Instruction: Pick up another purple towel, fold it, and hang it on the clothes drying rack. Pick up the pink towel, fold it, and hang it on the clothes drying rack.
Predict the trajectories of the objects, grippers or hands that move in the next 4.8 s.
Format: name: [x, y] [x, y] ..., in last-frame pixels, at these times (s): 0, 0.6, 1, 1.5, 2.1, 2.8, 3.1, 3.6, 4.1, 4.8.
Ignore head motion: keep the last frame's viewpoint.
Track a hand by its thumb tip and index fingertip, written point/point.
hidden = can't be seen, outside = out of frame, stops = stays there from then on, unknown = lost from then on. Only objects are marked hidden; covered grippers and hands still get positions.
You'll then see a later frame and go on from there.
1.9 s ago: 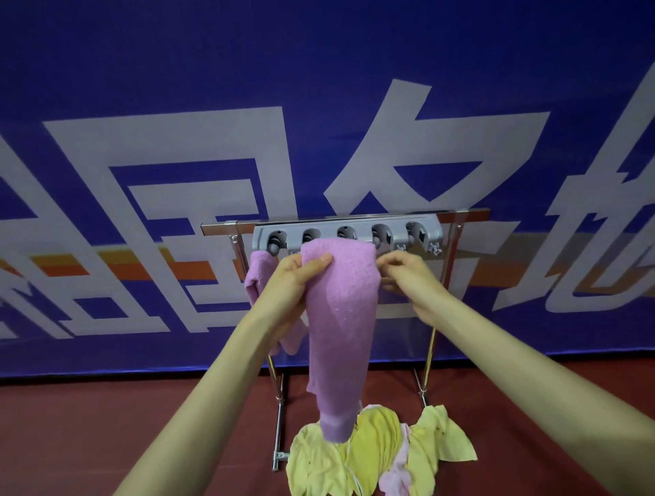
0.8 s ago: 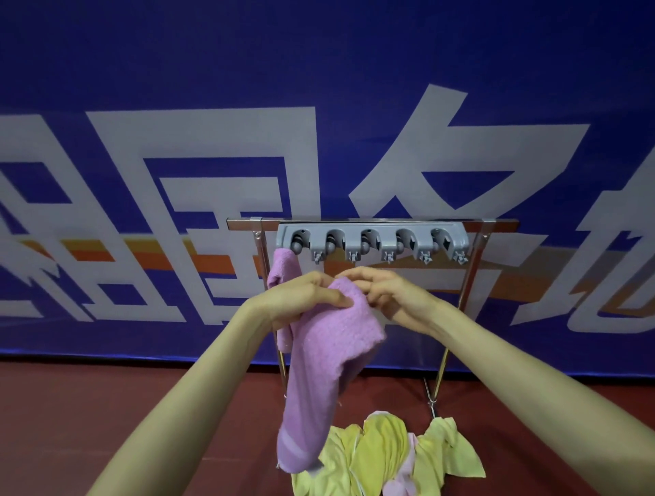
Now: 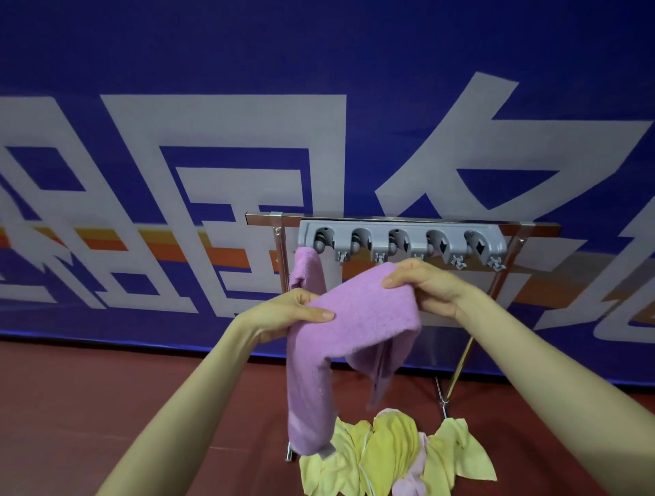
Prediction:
purple towel: [348, 327] [350, 303] [340, 291] [348, 309] [347, 302] [298, 251] stops
pink towel: [412, 476] [412, 476] [412, 476] [412, 476] [412, 476] [412, 476] [412, 476] [412, 476] [412, 476] [409, 492]
left hand: [337, 323]/[341, 325] [332, 254]/[344, 260] [339, 242]/[344, 253] [334, 267]/[335, 271] [328, 279]/[340, 279] [356, 297]/[366, 294] [373, 320]/[380, 319] [363, 389]/[374, 390] [365, 426]/[371, 427] [365, 449]/[369, 449]
right hand: [384, 290]/[386, 292] [362, 263]/[365, 260] [364, 258]/[356, 264] [359, 275]/[347, 266] [370, 292]/[356, 289] [437, 296]/[423, 294] [444, 323]/[430, 322] [416, 388]/[407, 388] [406, 443]/[404, 441] [414, 483]/[412, 484]

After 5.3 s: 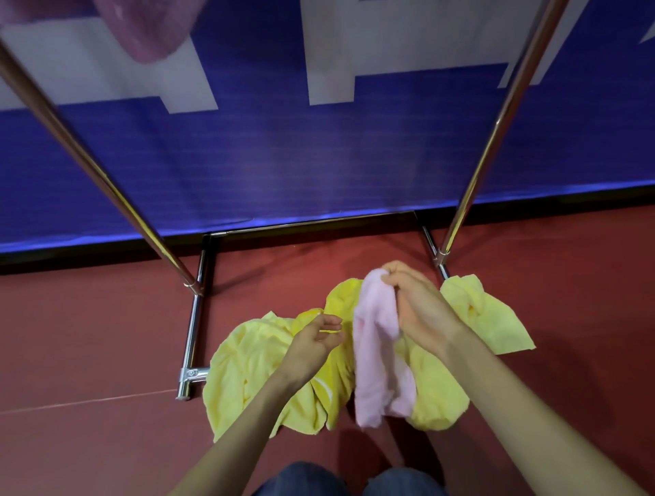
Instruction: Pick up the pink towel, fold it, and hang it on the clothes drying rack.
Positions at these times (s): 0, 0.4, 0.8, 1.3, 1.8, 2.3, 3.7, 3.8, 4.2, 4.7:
pink towel: [379, 348] [343, 252] hidden hidden hidden hidden hidden hidden hidden hidden
left hand: [342, 334]/[344, 324] [341, 298]/[357, 309] [341, 253]/[354, 255] unknown
right hand: [380, 278]/[383, 278] [374, 189]/[380, 187] [363, 238]/[368, 237] unknown

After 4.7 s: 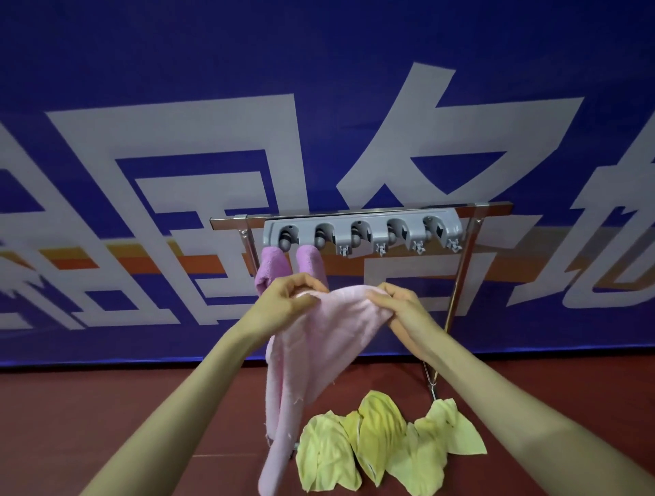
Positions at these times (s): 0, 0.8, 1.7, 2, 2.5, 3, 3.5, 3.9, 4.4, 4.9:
pink towel: [312, 348] [381, 346] [336, 341] [342, 343] [362, 340] [365, 353] [342, 345] [326, 334] [337, 329] [344, 329]
left hand: [319, 299]/[328, 295] [287, 348]/[271, 363] [299, 278]/[314, 286] [307, 255]/[325, 259] [334, 247]/[357, 248] [354, 264]/[368, 251] [330, 254]/[340, 274] [296, 248]/[312, 260] [291, 253]/[301, 264] [299, 260]/[305, 259]
right hand: [365, 296]/[379, 305] [424, 250]/[435, 260] [406, 288]/[383, 285] [388, 279]/[371, 265] [362, 251]/[370, 263] [358, 247]/[350, 254] [356, 283]/[365, 290] [380, 285]/[387, 298] [383, 283]/[384, 278] [391, 266]/[394, 267]

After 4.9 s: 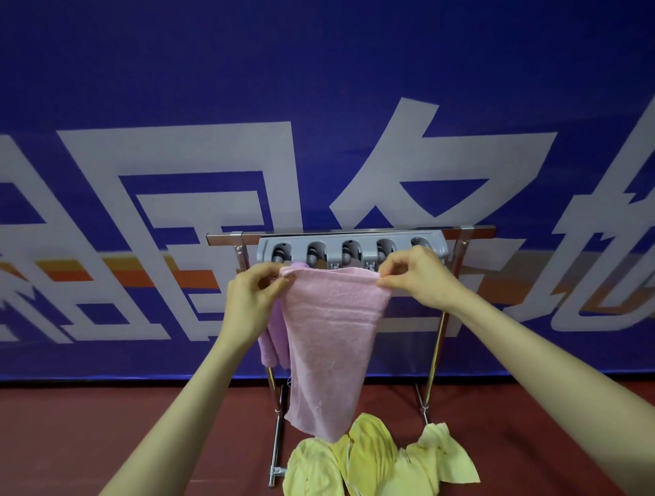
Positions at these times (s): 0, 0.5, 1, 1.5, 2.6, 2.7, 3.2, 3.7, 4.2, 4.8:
pink towel: [331, 343] [333, 350] [326, 338] [331, 344] [341, 345] [342, 340] [341, 332] [357, 322] [355, 313] [349, 329]
left hand: [289, 275]/[295, 274] [289, 274]/[296, 263] [293, 270]/[303, 261] [292, 266]/[300, 257] [310, 279]/[313, 272] [308, 279]/[306, 274] [339, 291]/[335, 293] [359, 356]/[358, 349] [331, 363]/[319, 340] [325, 333]/[337, 333]
right hand: [377, 283]/[380, 284] [379, 284]/[369, 286] [389, 293]/[355, 295] [371, 291]/[352, 293] [332, 265]/[347, 268] [332, 258]/[347, 261] [328, 220]/[342, 225] [359, 187]/[376, 193] [402, 187]/[415, 189] [410, 226]/[412, 215]

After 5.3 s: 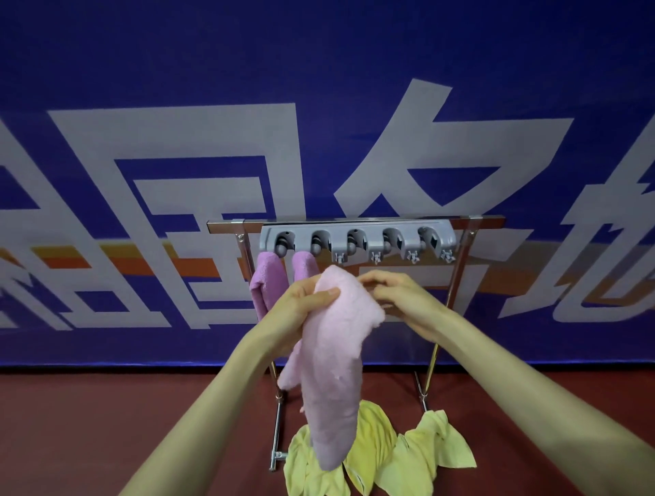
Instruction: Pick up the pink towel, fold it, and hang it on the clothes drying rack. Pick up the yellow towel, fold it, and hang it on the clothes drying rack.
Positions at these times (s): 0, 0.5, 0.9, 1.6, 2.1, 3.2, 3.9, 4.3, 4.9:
pink towel: [335, 353] [347, 344] [350, 352] [352, 315] [345, 319] [335, 280] stops
yellow towel with white stripe: [370, 445] [370, 445] [370, 445] [370, 445] [370, 445] [370, 445] [370, 445] [370, 445] [355, 448]
left hand: [342, 292]/[353, 286] [336, 312]/[335, 315] [325, 332]/[337, 330] unknown
right hand: [371, 299]/[349, 290] [362, 311]/[360, 315] [367, 315]/[352, 315] [359, 260]/[351, 255] [354, 268]/[344, 266] [362, 398]/[358, 398] [373, 455]/[373, 449] [371, 460]/[374, 457] [366, 450]/[369, 453]

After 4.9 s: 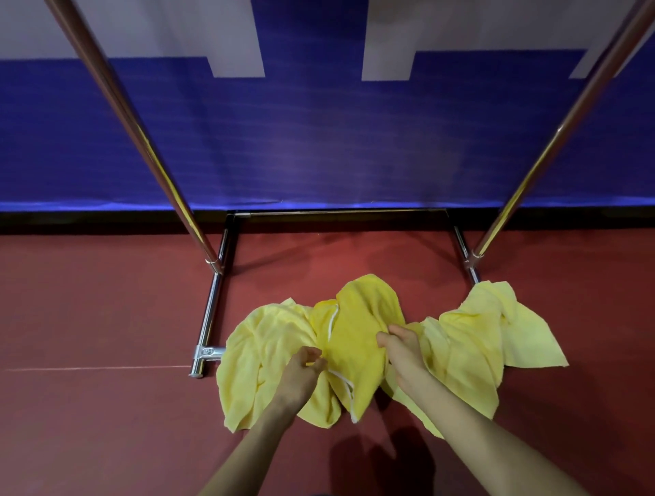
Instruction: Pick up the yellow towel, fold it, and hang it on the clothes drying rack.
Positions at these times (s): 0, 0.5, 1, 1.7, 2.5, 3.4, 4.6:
yellow towel with white stripe: [356, 337] [340, 345] [354, 304] hidden hidden hidden hidden
left hand: [324, 357]/[324, 354] [323, 319]/[327, 323] [349, 291]/[343, 291] unknown
right hand: [376, 342]/[381, 348] [358, 347]/[344, 324] [358, 311]/[356, 304] unknown

